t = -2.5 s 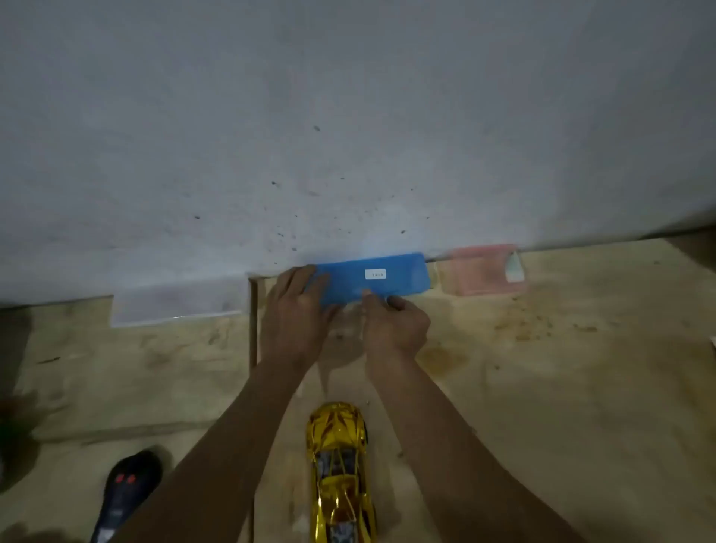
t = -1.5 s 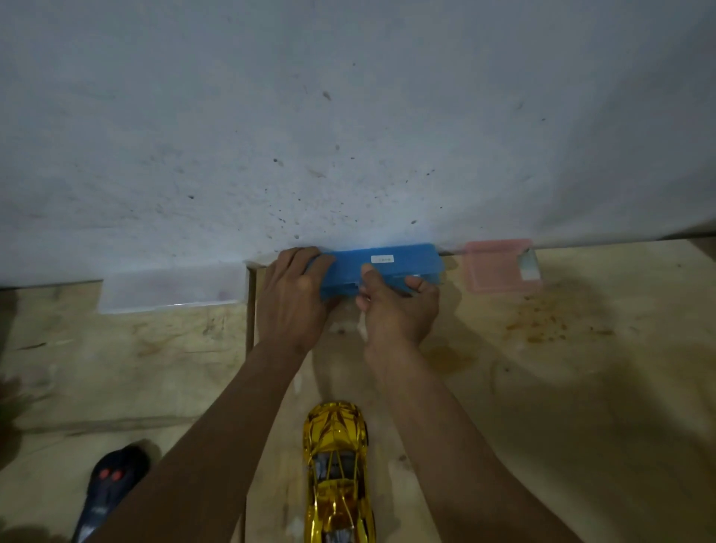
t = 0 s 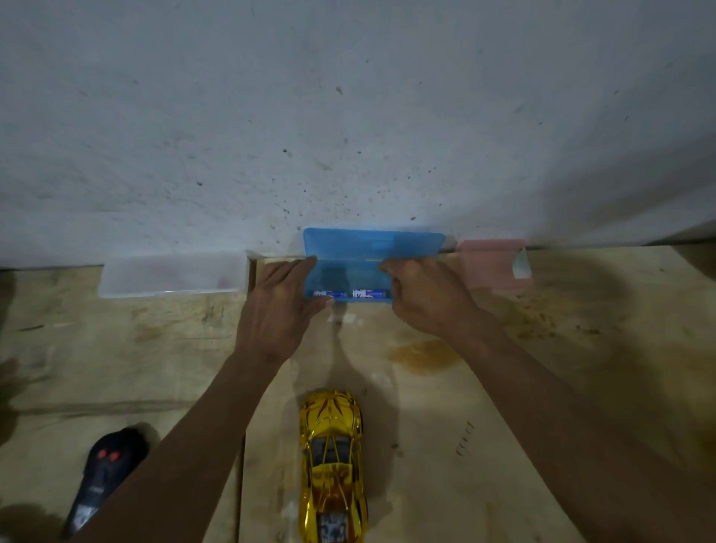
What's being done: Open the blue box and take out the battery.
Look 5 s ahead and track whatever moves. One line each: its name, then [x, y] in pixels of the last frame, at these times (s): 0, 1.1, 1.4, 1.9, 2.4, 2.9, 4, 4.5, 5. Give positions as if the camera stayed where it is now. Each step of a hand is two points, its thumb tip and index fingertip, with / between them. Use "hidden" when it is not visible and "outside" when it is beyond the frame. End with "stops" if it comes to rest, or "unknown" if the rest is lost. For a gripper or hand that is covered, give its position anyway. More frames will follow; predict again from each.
blue AA battery: [369, 294] [353, 293] [352, 285] [357, 279] [363, 272] [398, 320] hidden [394, 322] [394, 322]
blue AA battery: [330, 294] [330, 294] [330, 294] [328, 294] [351, 274] [385, 327] stops
blue AA battery: hidden [429, 280] [429, 280] [429, 280] [429, 280] [429, 280] [387, 285] [403, 314] [403, 314]
left hand: [324, 301]/[305, 262] [321, 303]/[306, 266] [319, 309]/[303, 263] [313, 309]/[304, 258] [314, 306]/[310, 266] [333, 304]/[312, 267] [338, 297]/[315, 267] [347, 293]/[310, 248] [331, 306]/[324, 275]
right hand: [400, 282]/[381, 265] [360, 287]/[359, 293] [360, 284]/[351, 286] [333, 281]/[333, 286] [355, 275]/[353, 278] [397, 318]/[394, 314] [399, 285]/[390, 282] [398, 283]/[402, 247] [411, 296]/[404, 280]

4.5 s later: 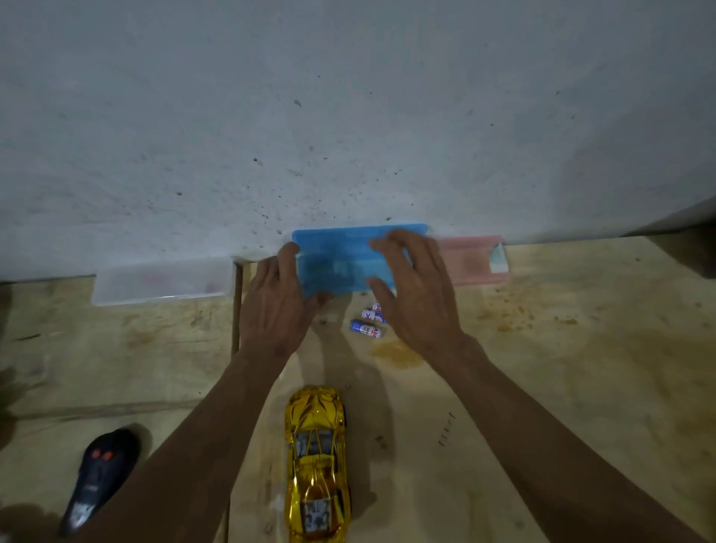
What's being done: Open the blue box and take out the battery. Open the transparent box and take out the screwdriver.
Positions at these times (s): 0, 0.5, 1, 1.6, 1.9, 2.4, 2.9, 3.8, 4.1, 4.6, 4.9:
red and clear screwdriver: hidden hidden hidden hidden hidden hidden hidden [155, 294] [164, 292] [226, 292] [337, 320]
left hand: [329, 293]/[292, 250] [315, 306]/[307, 276] [314, 293]/[306, 278] [210, 313]/[209, 287] [119, 315]/[113, 284] [132, 314]/[122, 281] [128, 310]/[114, 268] [121, 324]/[102, 327] [123, 325]/[101, 327] [123, 305]/[107, 289] [223, 348]/[204, 322]
right hand: [375, 281]/[377, 246] [391, 293]/[384, 278] [386, 283]/[382, 271] [278, 300]/[273, 289] [174, 309]/[183, 295] [147, 286]/[178, 297] [133, 274]/[167, 282] [153, 289]/[164, 274] [164, 290]/[172, 280] [225, 291]/[230, 285] [333, 319]/[354, 312]

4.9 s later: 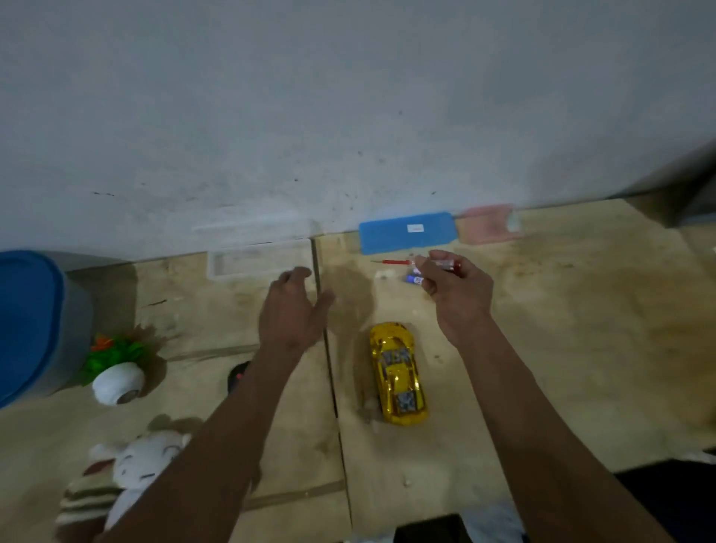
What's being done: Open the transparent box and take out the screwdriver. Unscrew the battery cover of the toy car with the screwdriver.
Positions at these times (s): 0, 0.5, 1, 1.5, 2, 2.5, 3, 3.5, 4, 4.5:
red and clear screwdriver: [416, 263] [482, 295] [517, 263] [514, 320] [579, 537] outside outside outside outside outside
gold toy car: [397, 373] [407, 363] [426, 376] [379, 440] outside [563, 542] outside outside outside outside
black battery cover: hidden hidden [416, 367] [365, 408] [389, 531] [509, 470] [673, 484] [678, 465] [667, 460] [657, 446]
left hand: [331, 292]/[308, 277] [433, 380]/[371, 347] [432, 363]/[397, 333] [362, 404]/[298, 322] outside/[364, 433] outside/[498, 383] outside/[648, 373] outside/[673, 349] outside/[639, 333] outside/[628, 324]
right hand: [415, 261]/[427, 257] [487, 281]/[494, 279] [532, 240]/[540, 235] [546, 287]/[555, 282] [626, 511]/[654, 409] outside outside outside unknown

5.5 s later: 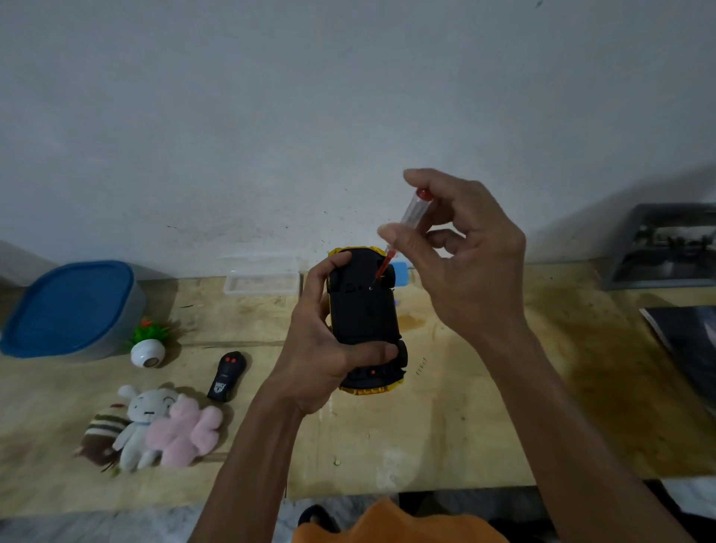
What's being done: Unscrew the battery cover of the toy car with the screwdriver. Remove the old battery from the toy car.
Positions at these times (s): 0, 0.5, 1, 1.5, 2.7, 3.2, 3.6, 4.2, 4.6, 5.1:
red and clear screwdriver: [399, 237] [400, 234] [402, 215] [375, 276] [403, 336] [400, 355] [406, 352] [415, 354] hidden hidden
gold toy car: [365, 320] [369, 322] [365, 320] [360, 323] [326, 337] [338, 354] [346, 352] [354, 359] [345, 353] [309, 340]
black battery cover: [365, 313] [369, 315] [365, 313] [358, 317] [383, 356] [383, 372] stops
blue AA battery: hidden hidden hidden hidden [324, 325] [336, 342] [343, 341] [351, 348] [343, 341] [308, 328]
blue AA battery: hidden hidden hidden hidden [326, 335] [337, 352] [344, 351] [352, 357] [343, 351] [309, 340]
blue AA battery: hidden hidden hidden hidden [326, 345] [338, 361] [345, 360] [354, 367] [345, 362] [311, 352]
left hand: [392, 360]/[357, 261] [397, 362]/[362, 264] [391, 359]/[359, 262] [386, 357]/[354, 263] [344, 362]/[318, 298] [354, 378]/[331, 318] [360, 378]/[339, 317] [369, 387]/[347, 322] [363, 383]/[340, 313] [335, 372]/[304, 292]
right hand: [393, 220]/[411, 171] [401, 225]/[403, 166] [380, 220]/[369, 215] [355, 288]/[346, 286] [387, 349]/[391, 345] [385, 364]/[392, 357] [397, 357]/[398, 351] [415, 358]/[417, 355] [383, 322]/[384, 318] [332, 328]/[327, 316]

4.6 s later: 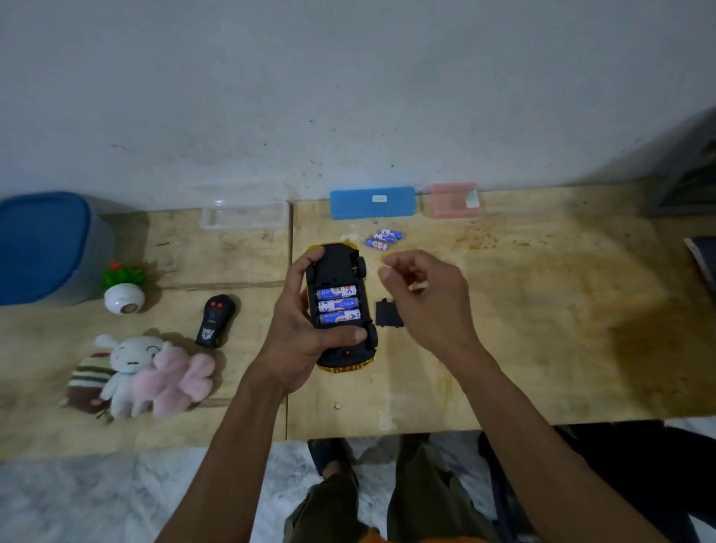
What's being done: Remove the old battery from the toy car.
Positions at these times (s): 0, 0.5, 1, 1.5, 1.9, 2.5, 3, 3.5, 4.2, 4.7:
gold toy car: [340, 307] [291, 298] [294, 304] [310, 294] [323, 299] [327, 300] [331, 300] [332, 301] [320, 297] [327, 313]
blue AA battery: [337, 292] [289, 283] [289, 282] [306, 262] [366, 262] hidden hidden [359, 249] hidden hidden
blue AA battery: [338, 305] [291, 298] [292, 301] [308, 290] [320, 292] [325, 291] [311, 291] [323, 270] [380, 300] [375, 282]
blue AA battery: [340, 317] [295, 312] [297, 315] [310, 304] [322, 307] [326, 304] [329, 304] [330, 306] [319, 304] [327, 319]
left hand: [362, 343]/[332, 257] [327, 336]/[281, 236] [330, 346]/[285, 239] [340, 337]/[299, 230] [344, 343]/[323, 229] [346, 342]/[328, 227] [350, 342]/[328, 226] [353, 345]/[327, 229] [346, 342]/[307, 226] [347, 369]/[327, 233]
right hand: [387, 268]/[387, 262] [320, 283]/[314, 266] [319, 271]/[311, 275] [318, 246]/[339, 238] [322, 261]/[301, 263] [316, 269]/[304, 284] [311, 287]/[306, 285] [314, 256]/[302, 255] [339, 294]/[324, 293] [314, 292]/[297, 314]

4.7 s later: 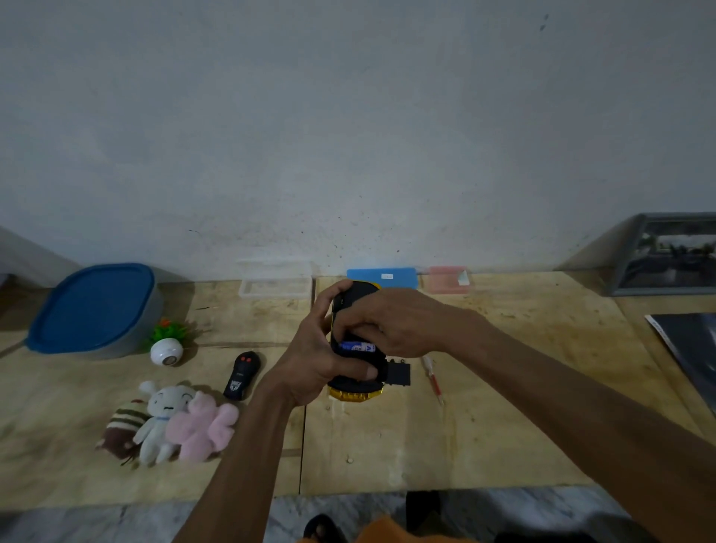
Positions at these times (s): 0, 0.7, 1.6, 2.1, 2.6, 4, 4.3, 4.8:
gold toy car: [357, 341] [341, 315] [336, 314] [336, 316] [334, 320] [356, 364] [365, 363] [355, 368]
blue AA battery: [392, 319] [387, 303] [392, 310] [388, 318] hidden hidden hidden hidden
blue AA battery: [357, 346] [342, 321] [338, 321] [338, 322] [334, 325] [430, 364] [435, 357] [433, 353]
left hand: [371, 383]/[358, 286] [360, 350]/[335, 268] [361, 351]/[326, 271] [361, 350]/[325, 273] [362, 354]/[326, 276] [372, 387]/[355, 333] [381, 387]/[359, 339] [368, 386]/[349, 339]
right hand: [350, 323]/[336, 340] [368, 300]/[350, 307] [370, 314]/[359, 317] [360, 309]/[356, 311] [343, 311]/[351, 313] [418, 339]/[413, 343] [424, 334]/[418, 337] [424, 328]/[420, 333]

